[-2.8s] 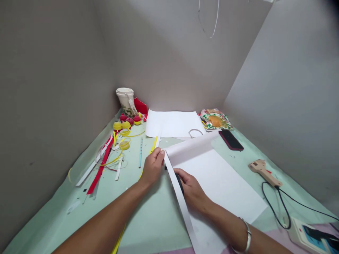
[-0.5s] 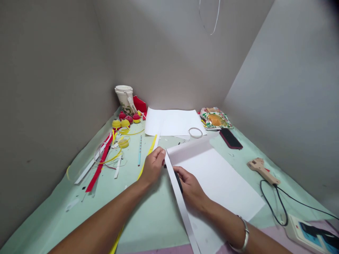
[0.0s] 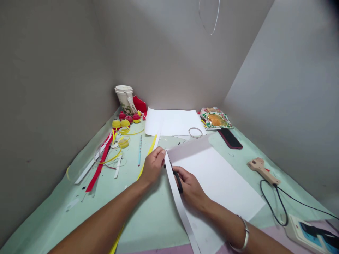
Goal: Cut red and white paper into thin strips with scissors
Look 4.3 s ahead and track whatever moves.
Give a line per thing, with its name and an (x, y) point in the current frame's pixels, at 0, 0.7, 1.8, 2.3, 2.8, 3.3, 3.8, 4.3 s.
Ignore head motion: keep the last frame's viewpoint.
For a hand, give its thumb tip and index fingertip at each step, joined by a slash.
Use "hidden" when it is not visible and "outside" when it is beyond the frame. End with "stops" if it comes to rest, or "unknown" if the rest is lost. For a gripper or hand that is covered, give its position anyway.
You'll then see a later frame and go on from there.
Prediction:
left hand: (164, 151)/(163, 162) (166, 151)/(163, 162) (161, 148)/(158, 149) (163, 150)/(163, 147) (166, 151)/(165, 149) (164, 149)/(163, 148) stops
right hand: (173, 178)/(166, 171) (172, 177)/(167, 172) (177, 170)/(173, 163) (173, 173)/(168, 168) (174, 173)/(173, 166) (175, 176)/(174, 164) (175, 177)/(171, 167) (176, 178)/(170, 168)

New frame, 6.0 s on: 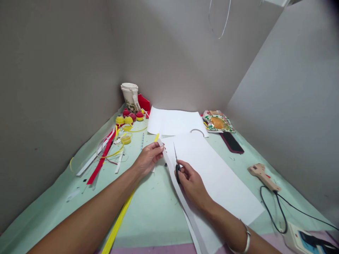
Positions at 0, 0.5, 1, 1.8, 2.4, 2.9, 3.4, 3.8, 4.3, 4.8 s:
black-handled scissors: (177, 164) (177, 165) (172, 169) (171, 170) (172, 170) (172, 170) (175, 168) stops
long white paper strip: (181, 198) (180, 197) (165, 198) (174, 196) (173, 196) (176, 194) (171, 198) (182, 195) (180, 198) (179, 197)
right hand: (178, 172)/(175, 163) (178, 171)/(175, 162) (174, 179)/(170, 168) (174, 180)/(169, 170) (174, 177)/(170, 169) (174, 177)/(170, 170) (175, 172)/(172, 167) (175, 172)/(171, 168) (175, 177)/(171, 168) (176, 176)/(172, 167)

